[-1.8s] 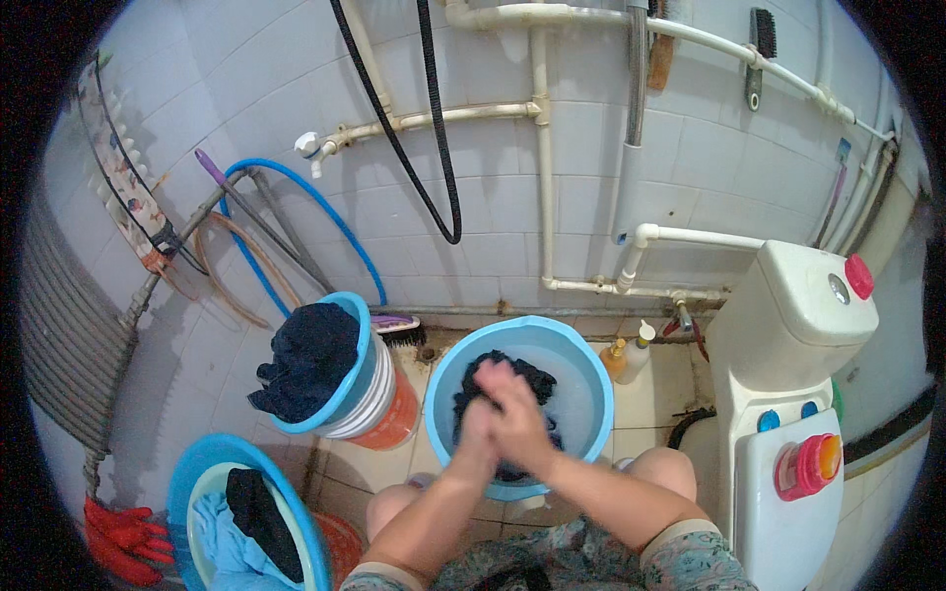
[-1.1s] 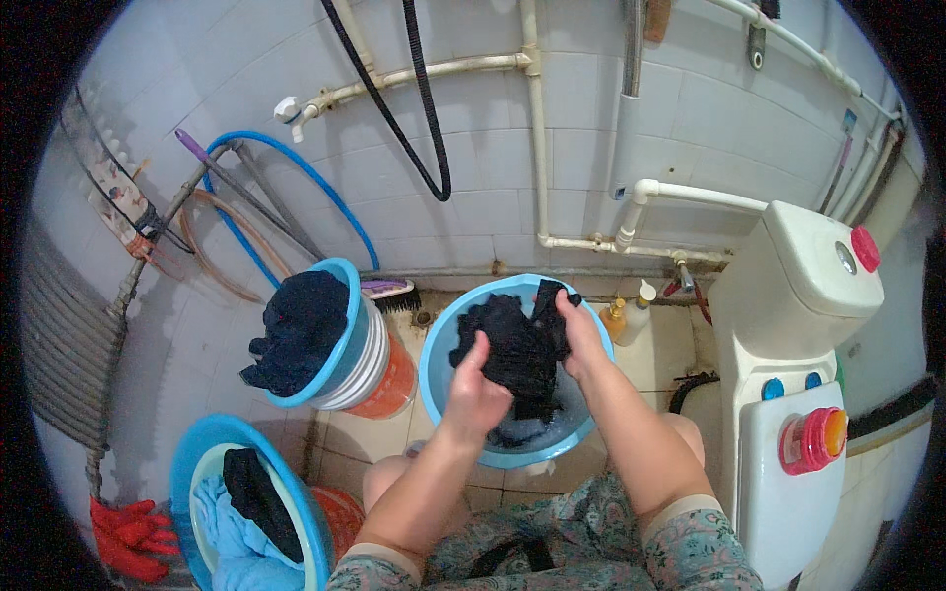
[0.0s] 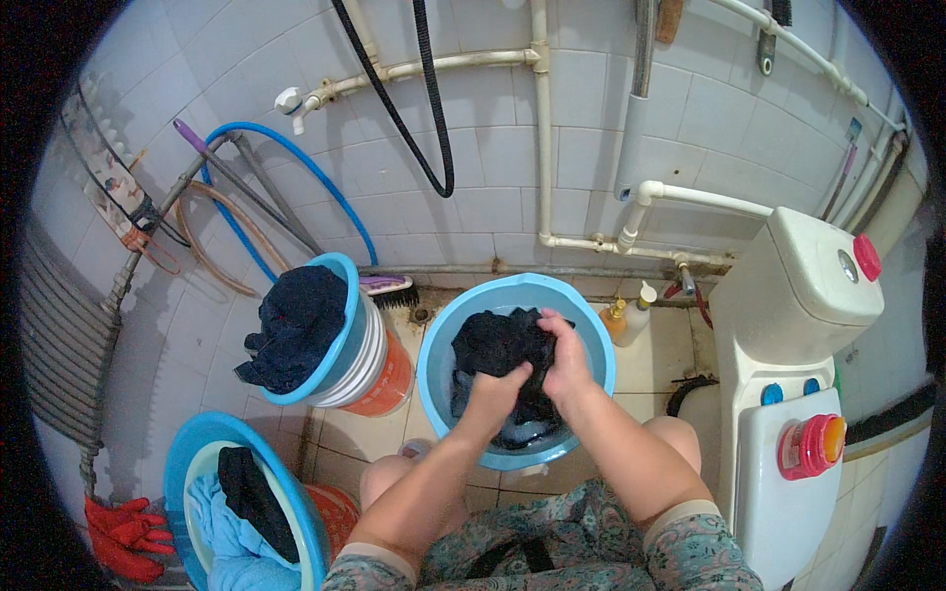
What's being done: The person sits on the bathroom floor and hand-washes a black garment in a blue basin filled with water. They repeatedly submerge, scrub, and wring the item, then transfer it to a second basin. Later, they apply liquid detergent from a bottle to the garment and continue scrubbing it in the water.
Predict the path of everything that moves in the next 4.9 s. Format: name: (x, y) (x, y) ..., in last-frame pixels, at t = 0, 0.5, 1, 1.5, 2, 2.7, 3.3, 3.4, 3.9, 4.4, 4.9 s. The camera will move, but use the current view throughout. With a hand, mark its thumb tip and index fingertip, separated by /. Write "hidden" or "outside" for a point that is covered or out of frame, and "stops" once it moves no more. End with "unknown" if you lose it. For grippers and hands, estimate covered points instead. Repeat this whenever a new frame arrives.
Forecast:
large black garment with white tag: (503, 347) (492, 361) (502, 359) (499, 354) (481, 337) (501, 354) (483, 335) (484, 349) (510, 323) (518, 378) (485, 370)
left hand: (526, 362)/(522, 342) (505, 356)/(527, 346) (505, 351)/(521, 340) (501, 340)/(522, 332) (508, 339)/(512, 343) (493, 385)/(470, 383) (432, 331)/(453, 306) (416, 342)/(450, 312) (442, 333)/(444, 317) (521, 387)/(509, 324) (460, 357)/(439, 300)
right hand: (540, 317)/(531, 307) (507, 343)/(507, 321) (519, 325)/(515, 321) (523, 338)/(521, 325) (523, 341)/(495, 334) (514, 369)/(526, 344) (510, 367)/(539, 311) (505, 382)/(510, 328) (569, 314)/(570, 293) (528, 386)/(519, 345) (529, 380)/(520, 346)

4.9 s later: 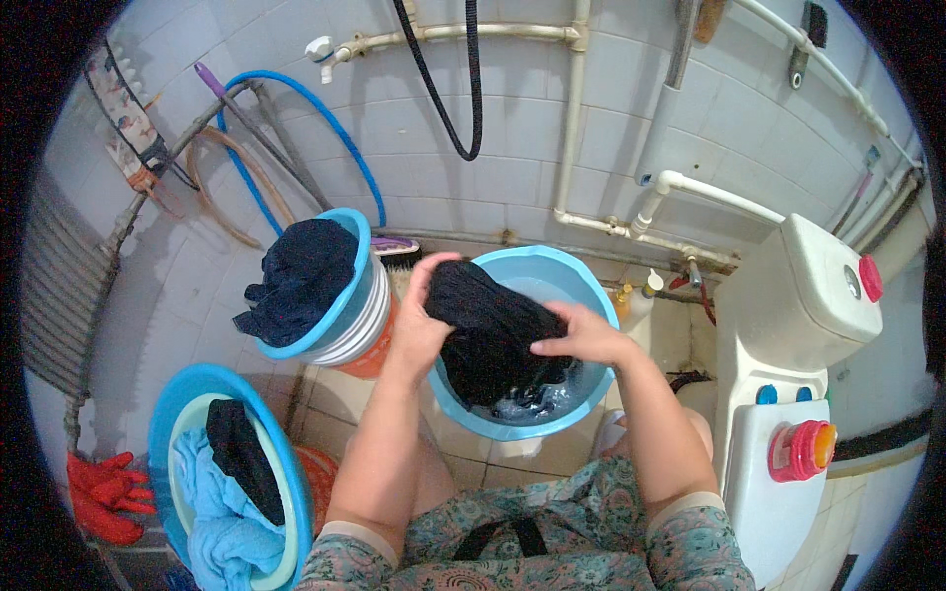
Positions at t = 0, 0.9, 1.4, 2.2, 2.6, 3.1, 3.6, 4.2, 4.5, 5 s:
large black garment with white tag: (495, 334) (501, 335) (503, 329) (471, 320) (481, 323) (482, 323) (485, 321) (505, 319) (500, 337) (502, 343)
left hand: (472, 318)/(457, 257) (470, 331)/(471, 282) (445, 319)/(448, 268) (429, 287)/(445, 278) (405, 281)/(411, 278) (407, 282)/(412, 280) (415, 282)/(415, 281) (465, 317)/(457, 315) (463, 294)/(490, 299) (498, 303)/(509, 302)
right hand: (538, 349)/(531, 315) (557, 290)/(558, 271) (593, 267)/(584, 262) (508, 354)/(514, 320) (552, 287)/(542, 290) (571, 281)/(568, 272) (575, 275)/(572, 267) (648, 249)/(656, 225) (557, 313)/(560, 308) (532, 303)/(521, 316)

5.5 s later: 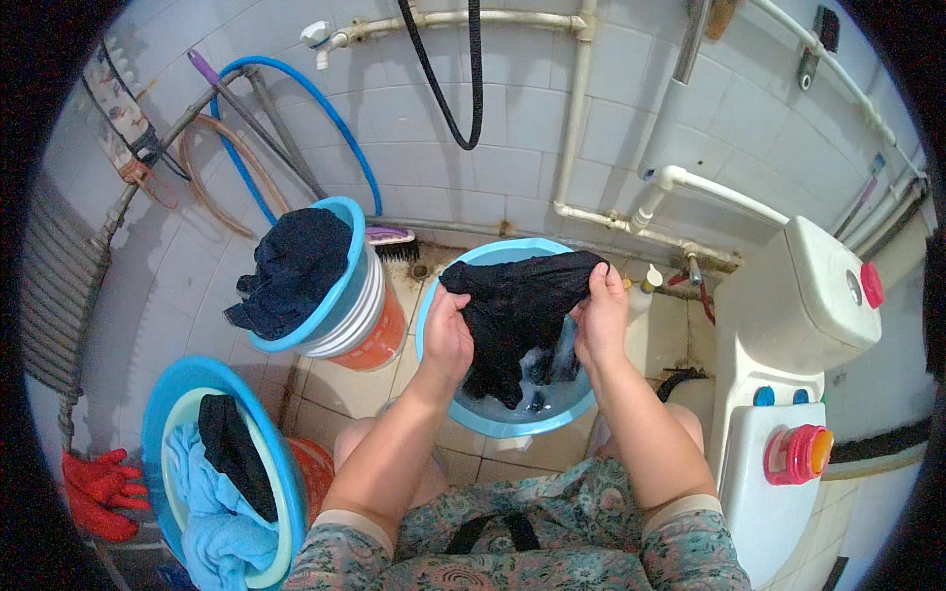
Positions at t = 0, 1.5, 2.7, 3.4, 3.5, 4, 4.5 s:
large black garment with white tag: (517, 310) (564, 183) (550, 337) (583, 258) (578, 262) (544, 337) (535, 331)
left hand: (465, 295)/(471, 267) (431, 281)/(415, 249) (454, 287)/(452, 260) (437, 280)/(448, 269) (428, 274)/(439, 262) (463, 284)/(459, 268) (478, 341)/(463, 281)
right hand: (601, 262)/(583, 266) (663, 47)/(631, 27) (550, 357)/(548, 342) (654, 122)/(634, 62) (632, 153)/(603, 82) (543, 353)/(519, 318) (566, 305)/(543, 278)

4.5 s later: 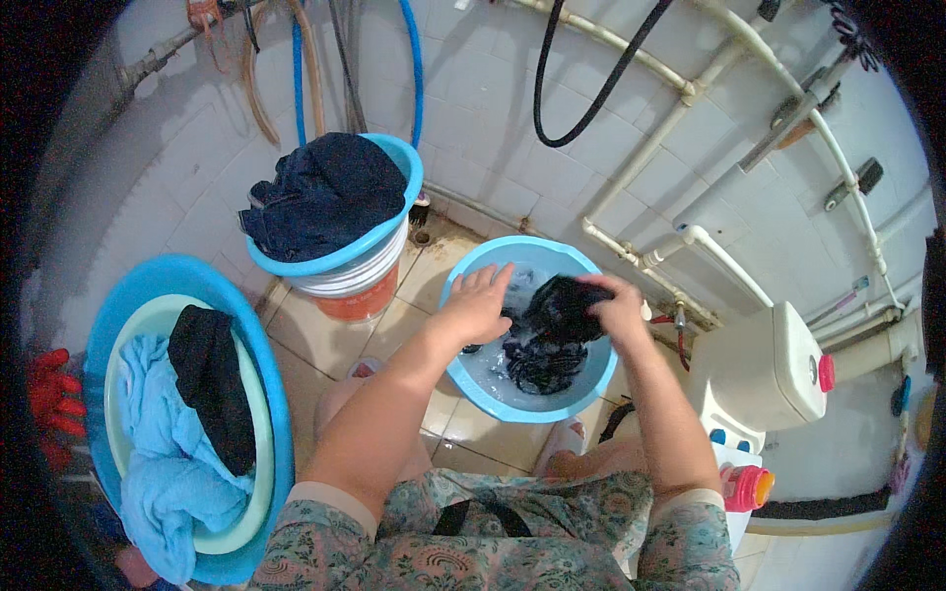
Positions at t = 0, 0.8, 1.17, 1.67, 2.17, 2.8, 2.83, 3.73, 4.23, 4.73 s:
large black garment with white tag: (556, 328) (673, 239) (529, 281) (558, 312) (580, 320) (568, 322) (565, 321) (548, 350) (542, 351) (551, 346)
left hand: (504, 323)/(505, 263) (555, 285)/(546, 268) (500, 237)/(505, 226) (551, 307)/(549, 268) (590, 314)/(565, 237) (567, 353)/(559, 288) (561, 349)/(555, 291) (538, 364)/(553, 312) (529, 357)/(559, 317) (550, 357)/(567, 291)
right hand: (591, 313)/(577, 283) (800, 262)/(804, 178) (617, 329)/(621, 298) (543, 328)/(568, 281) (590, 312)/(591, 281) (590, 299)/(575, 283) (587, 297)/(572, 281) (578, 350)/(576, 323) (560, 363)/(563, 320) (585, 327)/(590, 289)

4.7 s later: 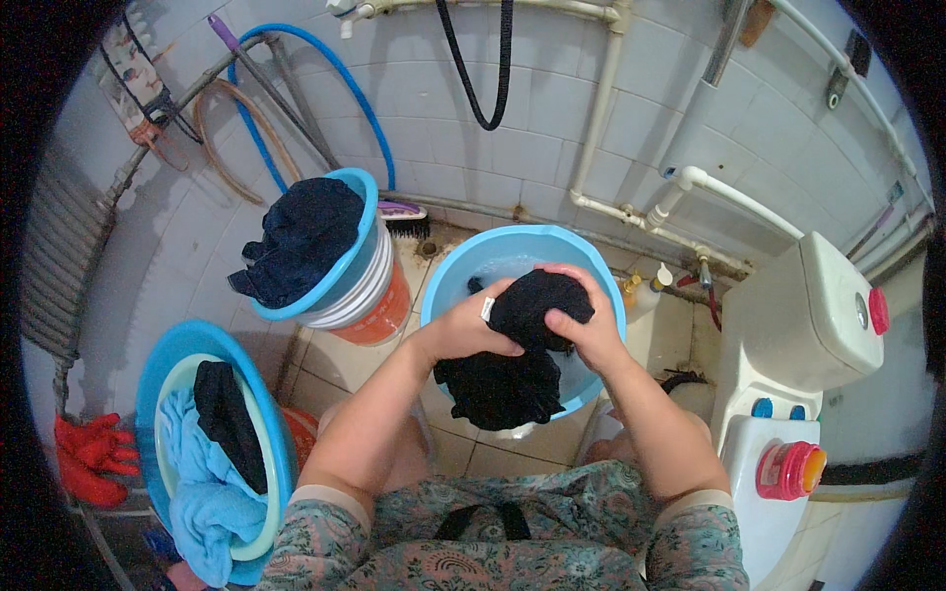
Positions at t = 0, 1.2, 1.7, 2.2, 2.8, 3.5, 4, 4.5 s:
large black garment with white tag: (517, 343) (485, 255) (492, 254) (499, 263) (497, 267) (503, 268) (506, 263) (530, 274)
left hand: (521, 354)/(533, 279) (488, 263)/(449, 226) (498, 260)/(508, 249) (488, 264)/(507, 256) (480, 263)/(506, 256) (483, 264)/(509, 259) (507, 280)/(503, 256) (524, 288)/(518, 259)
right hand: (544, 316)/(551, 272) (560, 256)/(570, 246) (568, 257)/(523, 261) (569, 260)/(536, 259) (572, 274)/(510, 283) (557, 293)/(568, 267) (554, 272)/(533, 274) (549, 273)/(526, 280)

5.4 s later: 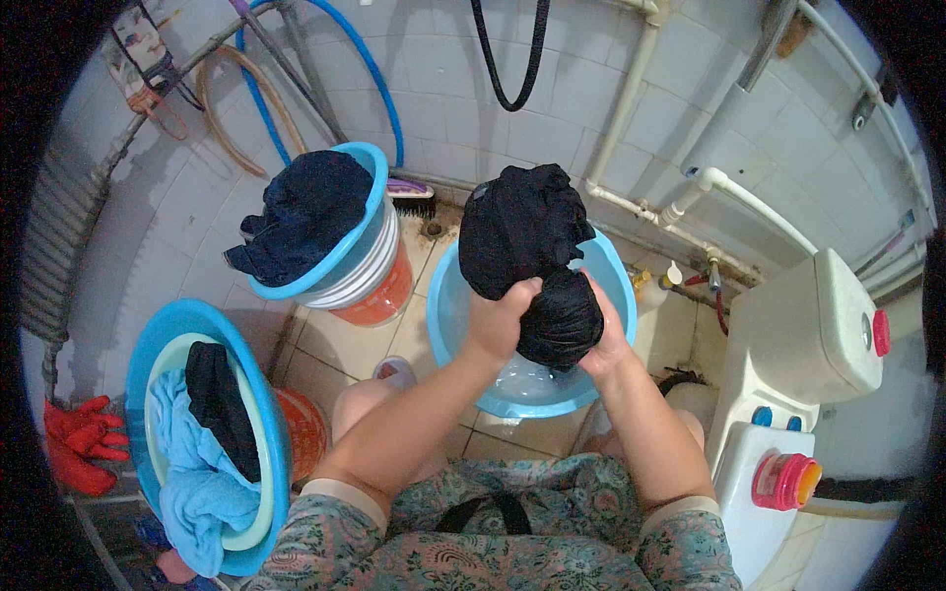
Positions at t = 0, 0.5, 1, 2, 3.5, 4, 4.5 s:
large black garment with white tag: (535, 263) (537, 269) (430, 231) (175, 433) stops
small black garment: (550, 360) (550, 360) (550, 360) (550, 360) (547, 291) (535, 283) (517, 298)
left hand: (532, 280)/(527, 254) (542, 279)/(538, 261) (404, 235)/(398, 230) (278, 233)/(276, 218) (509, 279)/(523, 270) (497, 261)/(525, 249) (500, 272)/(525, 273)
right hand: (587, 271)/(555, 273) (565, 278)/(544, 279) (569, 262)/(545, 266) (560, 292)/(552, 290) (620, 255)/(604, 252) (583, 260)/(554, 261) (471, 336)/(488, 330)

